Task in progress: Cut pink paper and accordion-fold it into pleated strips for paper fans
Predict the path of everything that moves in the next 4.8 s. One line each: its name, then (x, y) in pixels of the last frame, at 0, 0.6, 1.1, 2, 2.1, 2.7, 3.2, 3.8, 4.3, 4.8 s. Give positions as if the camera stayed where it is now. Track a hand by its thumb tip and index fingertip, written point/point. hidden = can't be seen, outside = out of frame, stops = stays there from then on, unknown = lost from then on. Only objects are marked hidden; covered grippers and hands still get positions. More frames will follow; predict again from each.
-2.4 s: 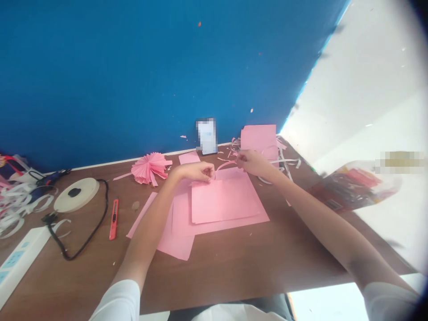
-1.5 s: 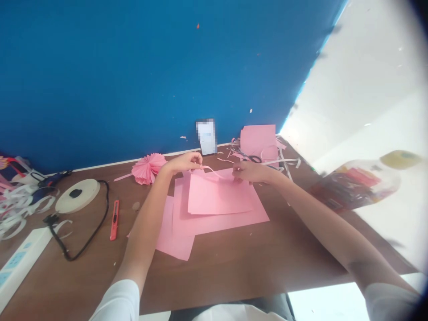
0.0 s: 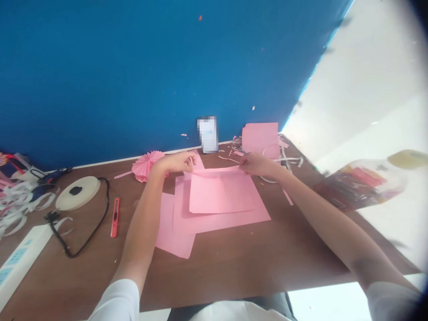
left hand: (192, 172)/(194, 166) (192, 177)/(196, 173) (192, 178)/(197, 175) (192, 181)/(195, 179) (193, 181)/(196, 179) (193, 183)/(196, 182) (191, 184)/(189, 178) (191, 182)/(195, 177) (197, 174)/(198, 175) (192, 173)/(196, 169)
right hand: (242, 169)/(244, 172) (243, 173)/(243, 176) (243, 173)/(242, 176) (243, 173)/(241, 176) (242, 173)/(241, 176) (242, 173)/(242, 176) (241, 174)/(243, 174) (226, 178)/(225, 175) (224, 175)/(224, 173) (226, 175)/(227, 176)

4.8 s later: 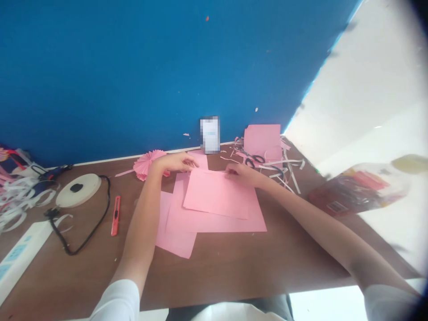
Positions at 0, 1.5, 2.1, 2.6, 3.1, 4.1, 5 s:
folded pink paper sheet: (215, 193) (207, 195) (208, 198) (211, 199) (249, 217) (218, 193) (221, 190)
left hand: (193, 172)/(197, 168) (209, 177)/(204, 179) (217, 178)/(211, 180) (214, 175)/(212, 179) (224, 173)/(228, 166) (206, 168)/(206, 168) (215, 165)/(217, 159)
right hand: (227, 175)/(229, 177) (226, 177)/(225, 173) (227, 173)/(226, 173) (228, 173)/(226, 168) (229, 171)/(225, 171) (225, 175)/(227, 177) (228, 164)/(223, 162)

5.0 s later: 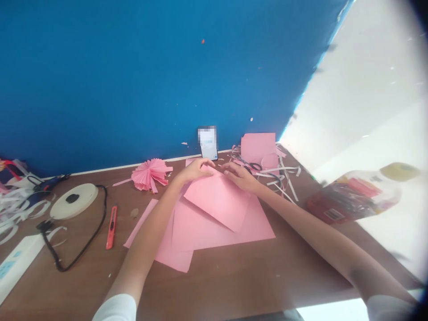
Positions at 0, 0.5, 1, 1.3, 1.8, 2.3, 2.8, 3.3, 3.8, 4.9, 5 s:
folded pink paper sheet: (219, 199) (220, 200) (218, 201) (219, 202) (218, 207) (226, 204) (223, 172) (221, 166) (210, 157) stops
black-handled scissors: (248, 166) (248, 166) (248, 166) (248, 166) (248, 166) (248, 166) (248, 166) (247, 165) (242, 154) (233, 167) (233, 167)
left hand: (214, 173)/(215, 167) (215, 171)/(215, 164) (214, 170)/(216, 164) (214, 171)/(216, 167) (216, 173)/(219, 169) (217, 177)/(219, 173) (216, 174)/(220, 168) (215, 171)/(218, 167) (205, 162)/(206, 161) (201, 167)/(203, 157) (202, 169)/(204, 157)
right hand: (226, 172)/(221, 170) (224, 178)/(224, 171) (224, 179)/(221, 170) (223, 177)/(222, 181) (221, 181)/(223, 185) (227, 178)/(234, 184) (241, 160)/(239, 170) (250, 167)/(248, 163) (249, 161)/(245, 152) (231, 172)/(231, 162) (231, 172)/(231, 162)

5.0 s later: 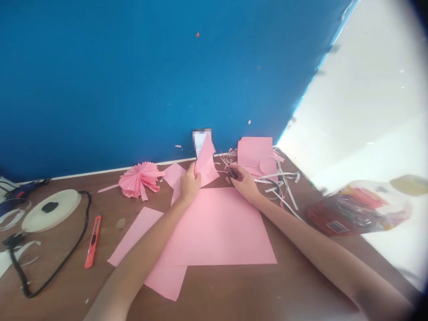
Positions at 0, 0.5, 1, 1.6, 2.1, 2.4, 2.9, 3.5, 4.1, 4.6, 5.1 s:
folded pink paper sheet: (206, 163) (197, 158) (198, 158) (196, 157) stops
left hand: (197, 175)/(199, 162) (193, 170)/(194, 168) (197, 170)/(195, 168) (194, 169)/(192, 165) (194, 170)/(193, 166) (193, 170)/(192, 166) (193, 170)/(193, 167) (193, 170)/(192, 168) (192, 169)/(192, 166) (196, 166)/(192, 165) (201, 166)/(196, 163)
right hand: (228, 178)/(228, 167) (230, 177)/(230, 168) (231, 177)/(231, 167) (230, 178)/(228, 173) (230, 179)/(226, 174) (229, 180)/(225, 174) stops

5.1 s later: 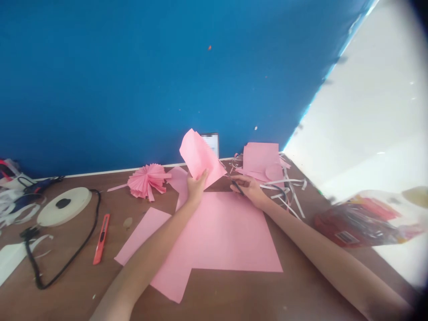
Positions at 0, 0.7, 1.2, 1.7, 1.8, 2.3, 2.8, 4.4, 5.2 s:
folded pink paper sheet: (202, 158) (204, 159) (206, 159) (209, 159) (209, 160) (212, 161) (213, 161) (219, 165) (221, 167)
left hand: (208, 169)/(202, 166) (210, 170)/(204, 166) (212, 170)/(205, 165) (215, 171)/(208, 166) (215, 172)/(208, 165) (216, 172)/(209, 167) (218, 174)/(211, 167) (222, 179)/(216, 170) (225, 181)/(219, 172)
right hand: (231, 186)/(228, 179) (232, 185)/(229, 179) (232, 185)/(229, 178) (233, 184)/(231, 177) (233, 184)/(230, 177) (233, 184)/(231, 178) (233, 183)/(231, 177) (237, 179)/(232, 174) (238, 177)/(233, 172)

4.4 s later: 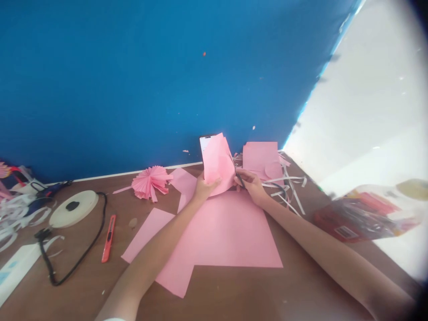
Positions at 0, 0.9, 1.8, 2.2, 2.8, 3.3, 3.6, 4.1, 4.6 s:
folded pink paper sheet: (218, 165) (220, 167) (223, 168) (222, 168) (221, 169) (227, 175) stops
black-handled scissors: (237, 176) (238, 175) (242, 174) stops
left hand: (221, 178)/(215, 170) (224, 181)/(218, 172) (226, 183)/(219, 172) (225, 183)/(220, 173) (221, 179)/(220, 172) (224, 184)/(226, 181) (224, 184)/(226, 183) (223, 183)/(224, 181) (222, 183)/(223, 179)
right hand: (235, 178)/(231, 173) (236, 176)/(232, 171) (239, 175)/(235, 169) (240, 173)/(237, 170) stops

